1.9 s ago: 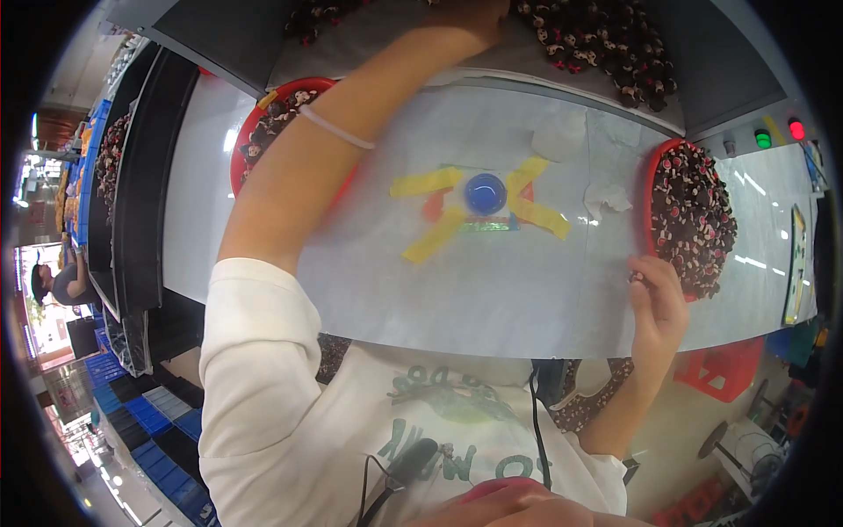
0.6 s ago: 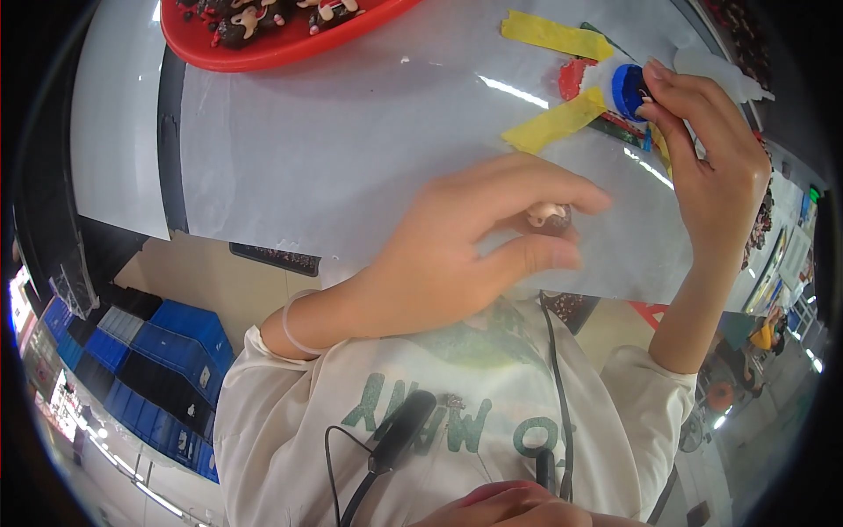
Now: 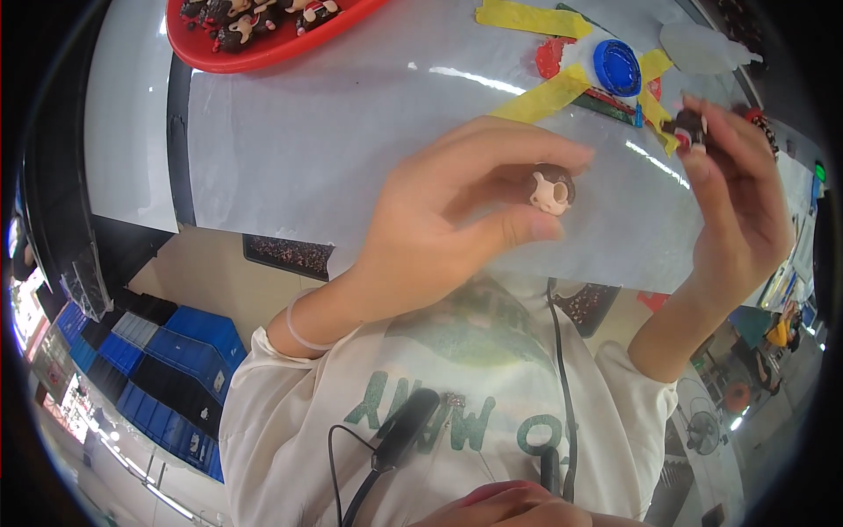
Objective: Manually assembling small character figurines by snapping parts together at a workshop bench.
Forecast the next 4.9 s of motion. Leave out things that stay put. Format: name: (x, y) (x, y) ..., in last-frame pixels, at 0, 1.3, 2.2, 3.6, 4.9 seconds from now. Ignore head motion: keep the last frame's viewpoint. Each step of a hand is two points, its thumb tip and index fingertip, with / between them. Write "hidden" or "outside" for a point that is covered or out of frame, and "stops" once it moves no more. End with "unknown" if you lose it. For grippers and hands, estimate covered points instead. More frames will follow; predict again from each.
brown figurine head: (552, 190) (377, 23) hidden hidden hidden
brown figurine body with red bib: (688, 130) (402, 10) hidden hidden hidden
brown figurine head: hidden hidden hidden (556, 221) (532, 211)
brown figurine body with red bib: hidden hidden hidden (632, 68) (570, 211)
left hand: (558, 243)/(571, 164) (452, 70)/(470, 6) unknown
right hand: (696, 157)/(706, 115) (579, 278)/(592, 202) (776, 216)/(785, 196) (646, 81)/(644, 59) (563, 215)/(585, 203)

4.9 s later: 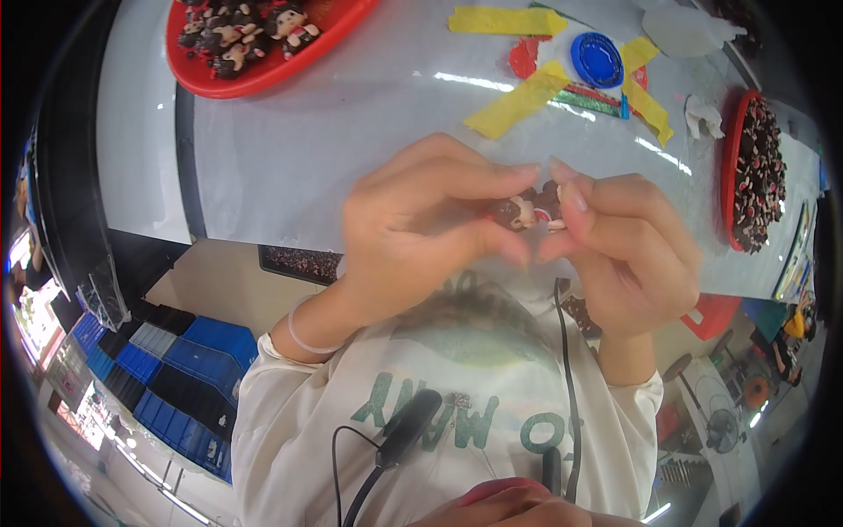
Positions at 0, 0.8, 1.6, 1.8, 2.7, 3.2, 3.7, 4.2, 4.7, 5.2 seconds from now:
brown figurine head: hidden hidden hidden hidden (412, 138) (498, 234) (531, 230) (539, 229) (533, 202) (524, 200)
brown figurine body with red bib: hidden hidden hidden hidden hidden (794, 210) (706, 131) (594, 63) (652, 97) (569, 192)
left hand: (518, 255)/(518, 169) outside unknown
right hand: (545, 213)/(564, 200) (752, 213)/(762, 190) (762, 196)/(771, 182) (763, 189)/(773, 184) (763, 176)/(771, 162) (792, 217)/(800, 203) (712, 147)/(716, 108) (616, 72)/(599, 37) (659, 125)/(661, 67) (559, 224)/(591, 187)

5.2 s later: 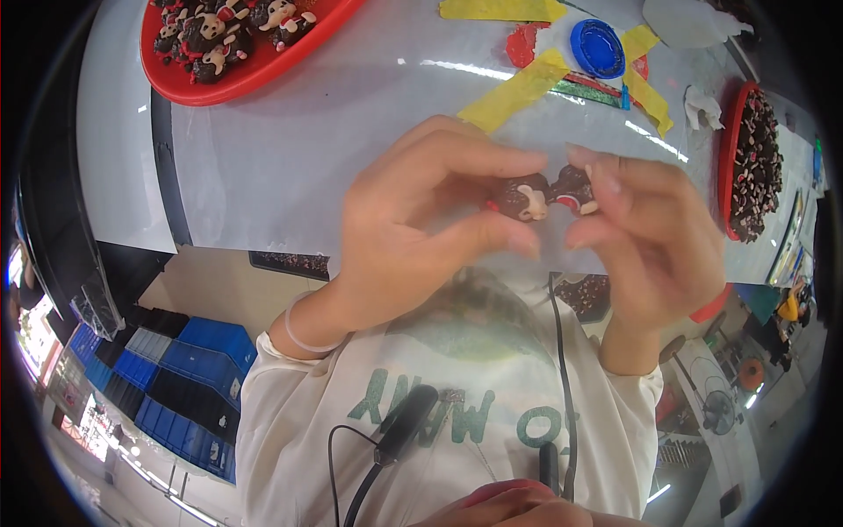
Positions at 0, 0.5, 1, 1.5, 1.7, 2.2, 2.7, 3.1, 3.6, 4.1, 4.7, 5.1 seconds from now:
brown figurine head: (524, 198) (521, 206) (484, 178) hidden hidden hidden hidden hidden hidden hidden hidden hidden
brown figurine body with red bib: (573, 190) (560, 204) (488, 221) hidden hidden hidden hidden hidden hidden hidden hidden hidden
brown figurine head: hidden hidden hidden hidden hidden hidden hidden hidden (557, 232) (564, 230) (563, 208) (547, 214)
brown figurine body with red bib: hidden hidden hidden hidden hidden hidden hidden (779, 249) (730, 213) (612, 52) (672, 175) (586, 210)
left hand: (523, 234)/(537, 164) (521, 241)/(532, 171) (515, 245)/(532, 154) outside unknown
right hand: (561, 224)/(597, 186) (548, 225)/(580, 203) (750, 192)/(772, 165) (760, 182)/(769, 170) (761, 181)/(768, 174) (762, 178)/(767, 166) (781, 205)/(784, 195) (784, 263)/(789, 243) (723, 230)/(738, 190) (628, 61)/(621, 32) (674, 206)/(688, 137) (572, 234)/(610, 213)

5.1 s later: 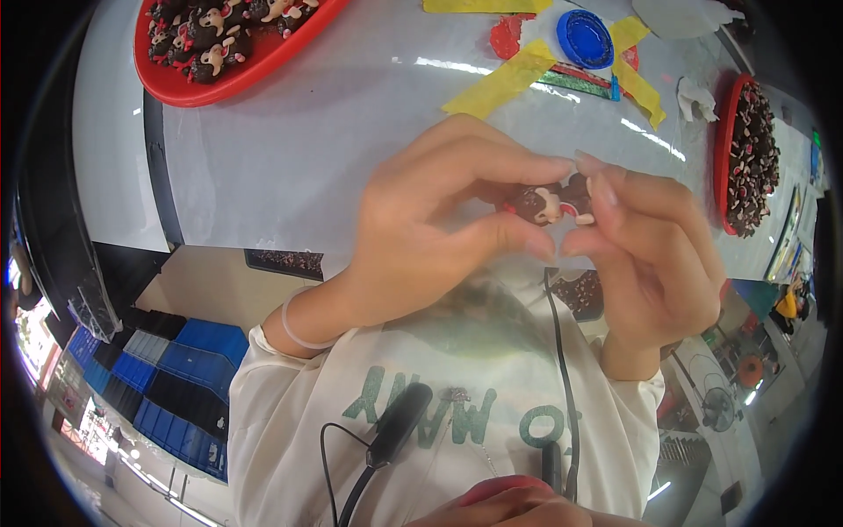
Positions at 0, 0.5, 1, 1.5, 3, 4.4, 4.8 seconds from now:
brown figurine head: (535, 204) (468, 169) hidden hidden hidden hidden hidden
brown figurine body with red bib: (574, 199) (490, 177) hidden hidden hidden hidden hidden
brown figurine head: hidden hidden hidden hidden (534, 228) (530, 198) (519, 207)
brown figurine body with red bib: hidden hidden hidden hidden (697, 84) (601, 198) (560, 203)
left hand: (538, 240)/(555, 165) (516, 224)/(529, 140) outside unknown
right hand: (561, 224)/(600, 201) (544, 235)/(551, 179) (744, 203)/(758, 179) (753, 180)/(771, 176) (706, 95)/(702, 58) (596, 251)/(628, 164) (554, 212)/(583, 209)

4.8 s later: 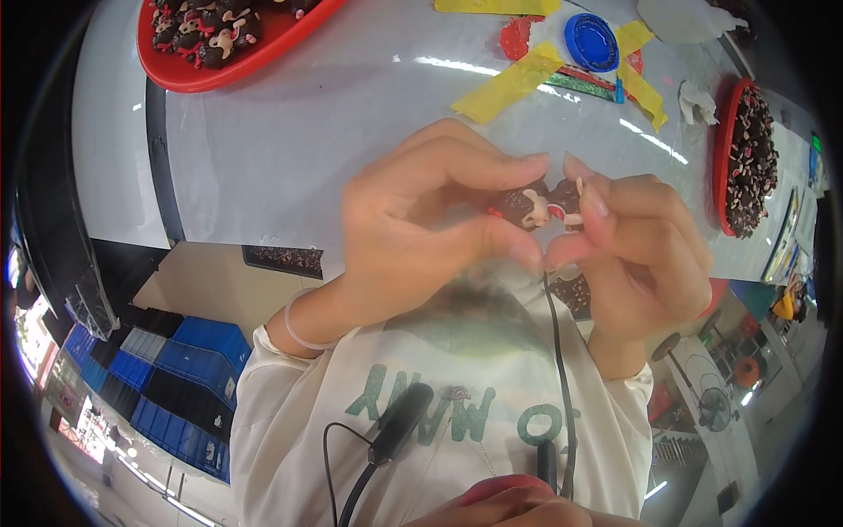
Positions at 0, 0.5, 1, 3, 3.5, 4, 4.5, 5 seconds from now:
brown figurine head: (526, 207) (479, 184) (396, 109) hidden hidden hidden hidden hidden
brown figurine body with red bib: (565, 204) (508, 180) (419, 126) hidden hidden hidden hidden hidden
left hand: (525, 245)/(540, 171) (524, 244)/(537, 140) (430, 154)/(438, 72) unknown
right hand: (559, 212)/(587, 210) (544, 256)/(559, 178) (748, 186)/(757, 167) (764, 211)/(774, 201) (763, 205)/(773, 193) (767, 214)/(775, 201) (755, 185)/(764, 175) (761, 191)/(774, 185)

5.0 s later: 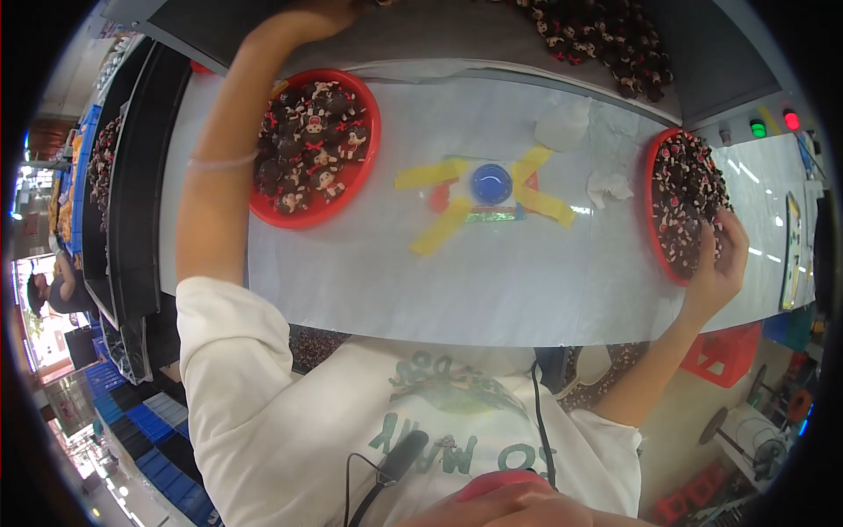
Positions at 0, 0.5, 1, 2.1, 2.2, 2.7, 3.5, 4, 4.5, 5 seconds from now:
brown figurine head: hidden hidden (454, 306) (453, 288) (453, 291) (442, 294) hidden hidden hidden hidden
brown figurine body with red bib: hidden (715, 254) (587, 184) (492, 277) (485, 282) (463, 288) hidden hidden hidden hidden
brown figurine body with red bib: hidden hidden hidden hidden hidden hidden hidden hidden (719, 216) (700, 226)
left hand: (369, 7)/outside (364, 20)/(376, 6) (459, 327)/(466, 288) (456, 316)/(456, 271) (456, 317)/(454, 271) (451, 319)/(446, 270) (310, 122)/(306, 97) (311, 123)/(303, 96) outside (383, 9)/(392, 1)
right hand: (709, 226)/(721, 212) (721, 258)/(727, 238) (594, 194)/(596, 154) (499, 295)/(503, 247) (491, 301)/(499, 252) (458, 303)/(468, 281) (563, 281)/(558, 255) (694, 192)/(696, 171) (718, 222)/(724, 205) (703, 238)/(709, 212)

